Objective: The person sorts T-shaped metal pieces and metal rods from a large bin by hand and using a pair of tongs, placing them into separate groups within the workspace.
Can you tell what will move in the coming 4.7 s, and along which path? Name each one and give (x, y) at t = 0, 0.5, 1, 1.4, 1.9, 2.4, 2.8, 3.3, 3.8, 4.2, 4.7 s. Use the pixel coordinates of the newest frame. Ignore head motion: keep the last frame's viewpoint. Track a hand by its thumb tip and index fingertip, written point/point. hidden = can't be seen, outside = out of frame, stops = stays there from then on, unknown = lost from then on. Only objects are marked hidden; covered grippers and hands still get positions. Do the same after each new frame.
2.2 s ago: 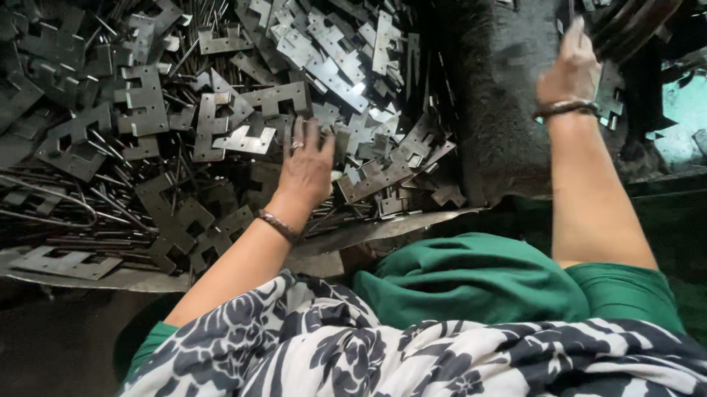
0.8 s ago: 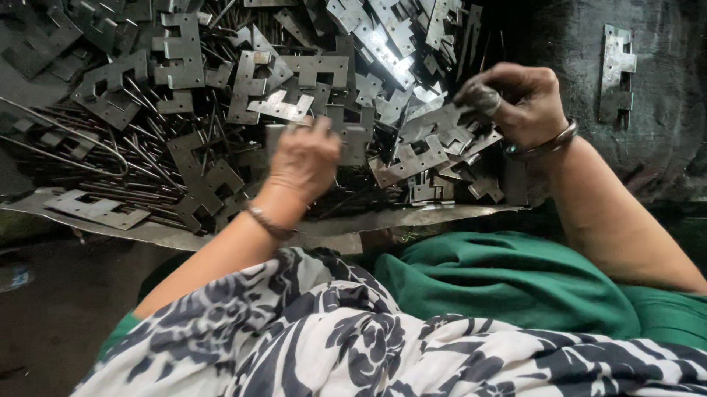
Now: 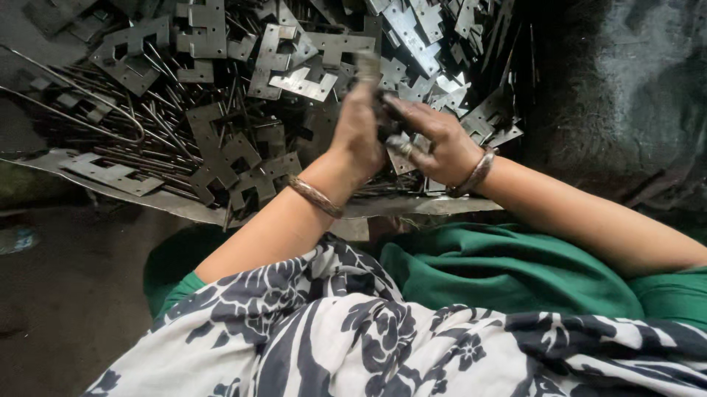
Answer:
notched steel hinge leaf: (373, 110) (471, 105) (680, 41) (639, 75) stops
notched steel hinge leaf: (387, 116) (478, 116) (688, 47) (652, 96) (652, 96) (652, 96) (652, 96) (652, 96) (652, 96) (652, 96) (640, 83)
dark notched hinge leaf: hidden hidden (364, 93) (320, 42) (335, 115) (358, 114) (327, 117) (381, 102) (628, 13) (682, 54) (683, 45)
grey notched hinge leaf: hidden hidden (481, 119) (468, 121) (488, 107) (515, 124) (463, 78) (396, 112) (625, 26) (678, 66) (668, 74)
dark steel hinge leaf: hidden hidden hidden hidden hidden hidden hidden (217, 184) (239, 159) (235, 166) (229, 170)
left hand: (363, 66)/(388, 87) (342, 175)/(350, 169) (356, 115)/(362, 89) (293, 77)/(282, 37) (339, 130)/(346, 120) (336, 117)/(342, 107) (317, 90)/(317, 67) (382, 147)/(366, 106) (240, 181)/(218, 132) (237, 186)/(222, 142) (222, 177)/(217, 160)
right hand: (401, 136)/(393, 91) (491, 115)/(465, 85) (663, 96)/(699, 45) (485, 142)/(462, 106) (494, 123)/(473, 111) (508, 123)/(495, 112) (470, 118)/(474, 77) (431, 135)/(417, 110) (622, 48)/(642, 12) (664, 97)/(684, 82) (600, 98)/(629, 89)

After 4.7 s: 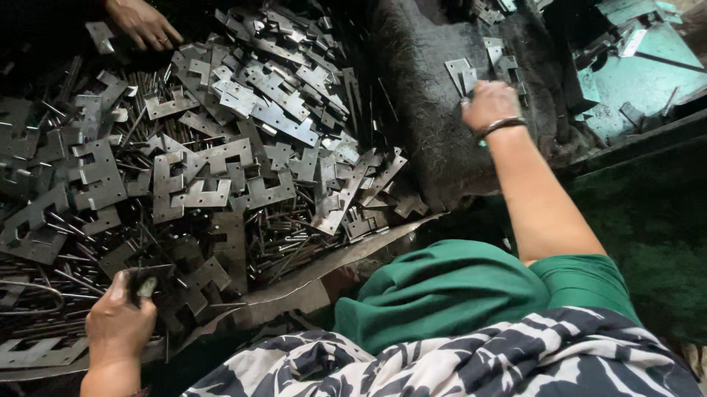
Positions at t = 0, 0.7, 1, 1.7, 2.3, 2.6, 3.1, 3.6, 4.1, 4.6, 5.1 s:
notched steel hinge leaf: (461, 79) (461, 79) (465, 80) (469, 75) (471, 59) (451, 80) stops
notched steel hinge leaf: (477, 94) (506, 82) stops
dark steel hinge leaf: (149, 282) (151, 280) (148, 283) (146, 286) (24, 323) outside (138, 272) (244, 250) (135, 272) (231, 240) (211, 226)
brownish hinge leaf: (342, 201) (342, 201) (342, 201) (342, 201) (342, 201) (326, 193) (314, 156) (271, 171) (271, 171) hidden hidden
left hand: (145, 291)/(135, 275) (144, 296)/(135, 278) (147, 296)/(136, 279) (142, 305)/(131, 283) (69, 297)/(57, 290) (48, 261)/(43, 249) (283, 250)/(282, 248) (256, 252)/(259, 229) (183, 229)/(187, 205) (237, 200)/(258, 178) (209, 195)/(259, 162)
right hand: (465, 103)/(482, 89) (509, 86)/(510, 75) (472, 110)/(469, 99) (465, 92)/(487, 91) (459, 67)/(497, 45) (344, 204)/(314, 195) (322, 129)/(314, 121) (325, 195)/(311, 164) (361, 172)/(342, 167) (330, 157)/(321, 139) (309, 230)/(250, 208)

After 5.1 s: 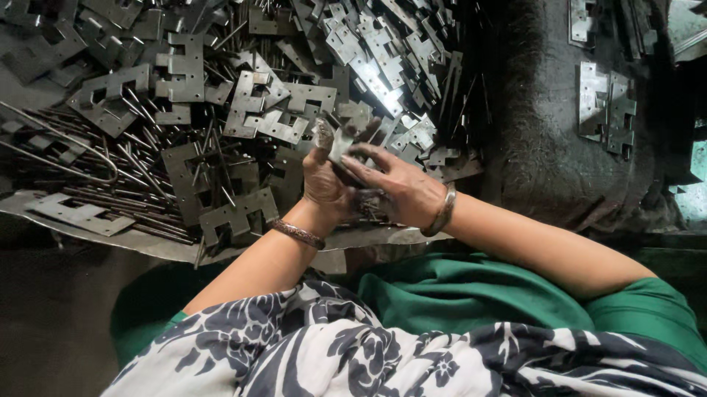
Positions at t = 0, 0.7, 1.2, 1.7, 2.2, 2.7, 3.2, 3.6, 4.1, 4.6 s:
dark steel hinge leaf: (351, 154) (415, 194) (456, 127) (586, 90) (602, 104) stops
notched steel hinge leaf: hidden hidden hidden (357, 159) (333, 121) (294, 151) (259, 98) (363, 145) (369, 139) (540, 62)
grey notched hinge leaf: hidden hidden hidden hidden hidden (385, 127) (436, 103) (444, 136) (435, 108) (545, 70)
left hand: (313, 135)/(360, 121) (365, 174)/(388, 182) (383, 183)/(383, 151) (352, 200)/(371, 170) (331, 123)/(327, 110) (326, 160)/(319, 143) (291, 140)/(291, 87) (374, 153)/(382, 150) (371, 118)/(379, 106) (332, 163)/(366, 133)
right hand: (382, 199)/(342, 160) (419, 193)/(387, 190) (440, 143)/(425, 116) (564, 114)/(573, 93) (377, 161)/(358, 117) (372, 153)/(366, 118) (454, 111)/(459, 97) (463, 131)/(468, 115) (434, 132)/(440, 86) (535, 95)/(547, 62)

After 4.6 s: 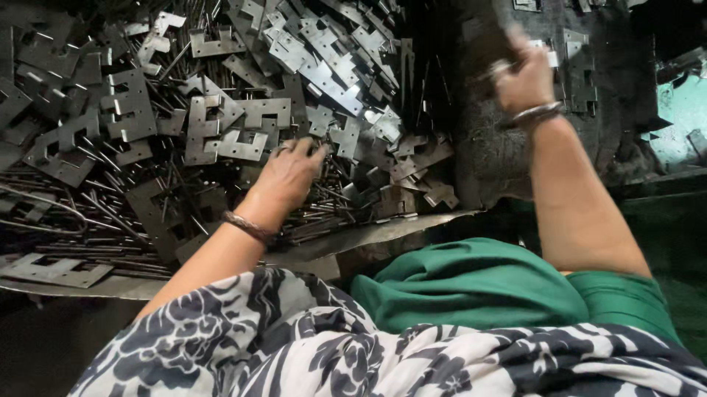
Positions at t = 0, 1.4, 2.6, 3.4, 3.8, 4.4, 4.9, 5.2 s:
notched steel hinge leaf: (315, 154) (297, 150) (304, 159) (548, 25) (544, 67) hidden hidden hidden
dark notched hinge leaf: hidden (401, 147) (320, 169) (554, 30) (555, 75) hidden hidden hidden
notched steel hinge leaf: hidden (151, 219) (151, 219) (182, 185) (245, 155) (121, 169) (144, 146) (248, 182)
grey notched hinge leaf: hidden hidden hidden hidden hidden (365, 133) (399, 116) (343, 115)
left hand: (302, 178)/(330, 142) (314, 166)/(319, 159) (322, 139)/(338, 143) (189, 192)/(161, 186) (232, 169)/(226, 153) (142, 145)/(154, 129) (170, 150)/(166, 140) (243, 159)/(250, 139)
right hand: (493, 73)/(499, 38) (427, 135)/(420, 120) (352, 175)/(323, 138) (531, 77)/(550, 23) (403, 130)/(384, 106) (395, 138)/(366, 123) (398, 108)/(389, 100) (351, 138)/(336, 98)

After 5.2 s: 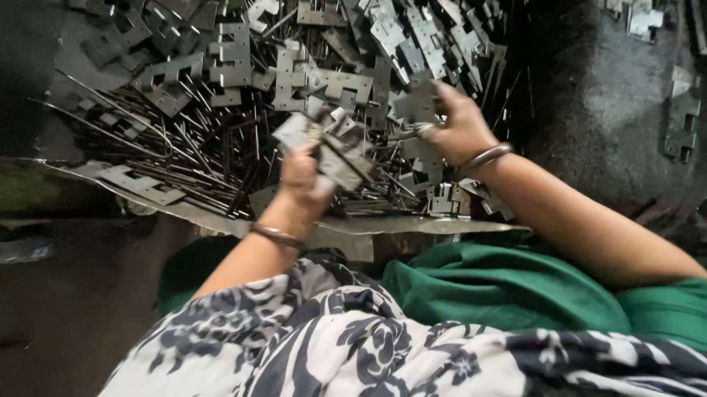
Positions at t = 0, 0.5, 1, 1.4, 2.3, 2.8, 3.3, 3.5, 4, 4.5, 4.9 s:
notched steel hinge leaf: (323, 151) (478, 91) (627, 92) (627, 92) (627, 92) (627, 92) (627, 92) (627, 92) hidden hidden hidden
grey notched hinge leaf: (420, 107) (480, 109) (631, 108) hidden hidden hidden hidden hidden hidden hidden hidden
dark steel hinge leaf: hidden (331, 139) (343, 131) (181, 78) (351, 158) (567, 70) (642, 106) (642, 106) (642, 106) (642, 106) hidden
dark notched hinge leaf: hidden hidden hidden (462, 170) (391, 126) (576, 83) (660, 112) hidden hidden hidden hidden
notched steel hinge leaf: hidden hidden hidden (278, 196) (278, 196) (310, 180) (287, 160) (280, 155) (250, 133) (260, 126) (361, 152)
grey notched hinge leaf: hidden hidden hidden hidden hidden (450, 163) (450, 163) (434, 161) (456, 151) (432, 109) (376, 160)
left hand: (315, 129)/(326, 112) (361, 177)/(353, 126) (325, 146)/(328, 133) (226, 103)/(214, 66) (330, 129)/(350, 121) (319, 204)/(307, 159) (304, 198)/(300, 173) (283, 169)/(275, 154) (276, 143)/(274, 123) (270, 112)/(276, 110) (363, 126)/(385, 127)
right hand: (421, 131)/(415, 89) (507, 113)/(500, 88) (544, 129)/(534, 98) (481, 186)/(460, 165) (393, 142)/(385, 87) (584, 90)/(582, 73) (509, 137)/(499, 110) (436, 184)/(430, 155) (473, 156)/(454, 140) (454, 120)/(453, 102) (394, 172)/(372, 140)

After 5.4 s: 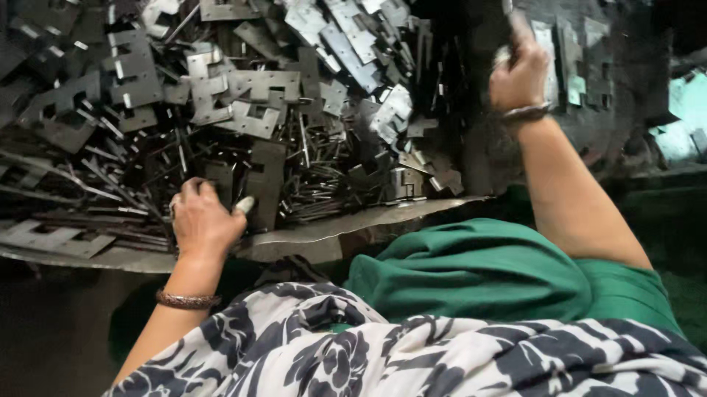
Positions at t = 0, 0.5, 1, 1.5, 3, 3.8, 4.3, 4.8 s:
notched steel hinge leaf: (514, 28) (516, 58) hidden hidden hidden hidden hidden hidden
grey notched hinge leaf: (519, 35) (534, 63) hidden hidden hidden hidden hidden hidden
dark steel hinge leaf: (218, 185) (224, 147) (218, 204) (228, 182) (598, 30) hidden hidden hidden
notched steel hinge leaf: hidden hidden (387, 146) (391, 144) (600, 39) hidden hidden hidden
dark notched hinge leaf: hidden hidden hidden hidden (257, 159) (218, 130) (242, 136) (297, 150)
brownish hinge leaf: hidden hidden hidden hidden (412, 165) (384, 147) (423, 107) (314, 164)
left hand: (249, 201)/(210, 186) (215, 150)/(222, 137) (226, 209)/(216, 195) (220, 191)/(217, 170) (269, 197)/(271, 149) (230, 141)/(227, 124) (252, 146)/(265, 137) (295, 130)/(322, 139)
right hand: (507, 60)/(511, 17) (392, 163)/(384, 145) (406, 161)/(388, 154) (412, 156)/(399, 135) (576, 84)/(600, 40) (399, 155)/(388, 138) (407, 123)/(397, 99) (341, 180)/(302, 144)

